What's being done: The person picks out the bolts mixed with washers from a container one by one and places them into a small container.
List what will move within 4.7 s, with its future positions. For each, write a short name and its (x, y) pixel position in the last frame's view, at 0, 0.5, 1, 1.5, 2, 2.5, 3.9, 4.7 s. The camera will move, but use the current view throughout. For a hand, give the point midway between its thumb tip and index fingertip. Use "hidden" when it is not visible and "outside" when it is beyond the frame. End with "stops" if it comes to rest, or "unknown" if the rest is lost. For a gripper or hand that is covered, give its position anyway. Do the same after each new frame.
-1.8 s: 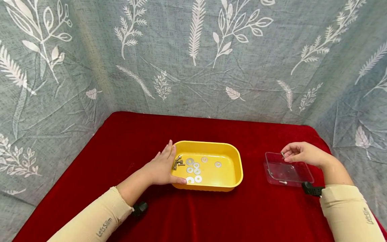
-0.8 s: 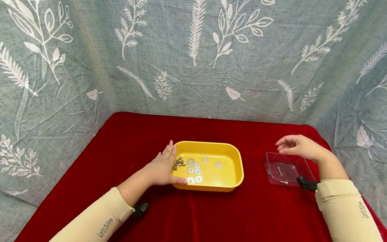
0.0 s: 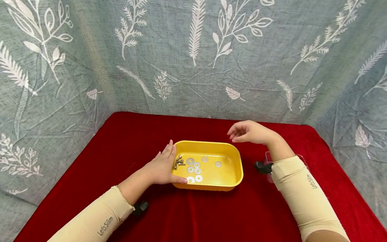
right hand: (221, 138) (196, 143) (181, 152) (177, 159) (175, 164) (176, 167) (181, 162) (179, 171)

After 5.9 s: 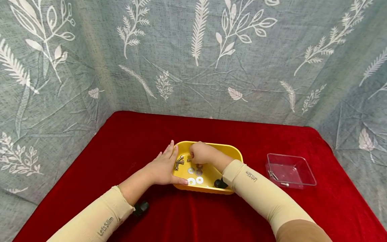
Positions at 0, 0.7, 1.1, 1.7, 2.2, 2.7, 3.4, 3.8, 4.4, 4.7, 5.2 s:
silver bolt: hidden (183, 159) (183, 159) (184, 159) (185, 159) (186, 157) (198, 154) (202, 148) (225, 136) (248, 133) (276, 143)
right hand: (186, 159) (181, 163) (179, 159) (177, 161) (178, 161) (180, 157) (191, 155) (194, 149) (218, 137) (239, 134) (266, 145)

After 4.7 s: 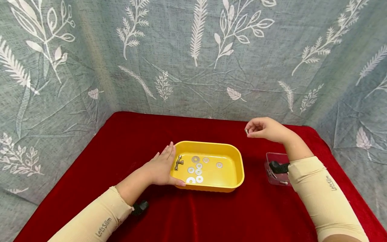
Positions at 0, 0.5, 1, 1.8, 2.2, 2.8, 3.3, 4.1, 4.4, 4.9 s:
silver bolt: (247, 132) (275, 142) (287, 155) (285, 161) (274, 172) stops
right hand: (237, 134) (264, 144) (276, 155) (275, 158) (273, 154) (247, 140) (218, 137) (187, 144) (181, 153) (177, 159)

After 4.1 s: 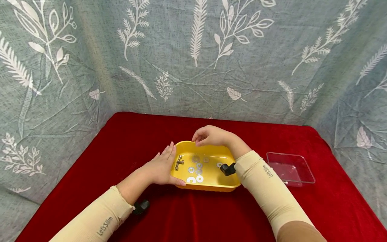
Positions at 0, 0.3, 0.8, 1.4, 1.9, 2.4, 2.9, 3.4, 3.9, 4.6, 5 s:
silver bolt: (181, 163) (181, 163) (181, 163) (181, 163) (181, 162) (182, 162) (184, 158) (190, 153) (203, 144) (222, 136) (243, 132)
right hand: (187, 143) (181, 153) (177, 159) (175, 161) (174, 163) (175, 164) (179, 157) (183, 154) (195, 145) (214, 136) (233, 133)

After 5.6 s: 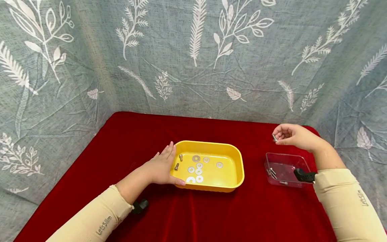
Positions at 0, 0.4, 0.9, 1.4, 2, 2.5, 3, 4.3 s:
silver bolt: (275, 138) (285, 148) (285, 156) (285, 158) (286, 182) stops
right hand: (264, 139) (273, 149) (275, 155) (275, 157) (274, 154) (267, 147) (251, 138) (199, 139)

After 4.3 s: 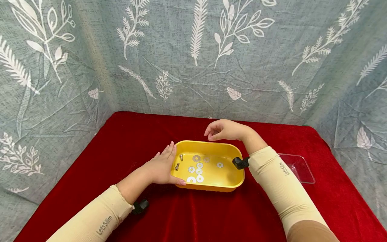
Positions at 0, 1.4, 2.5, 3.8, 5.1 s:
silver bolt: (181, 157) (181, 157) (181, 158) (191, 155) (242, 135)
right hand: (199, 138) (176, 156) (173, 160) (184, 157) (233, 136)

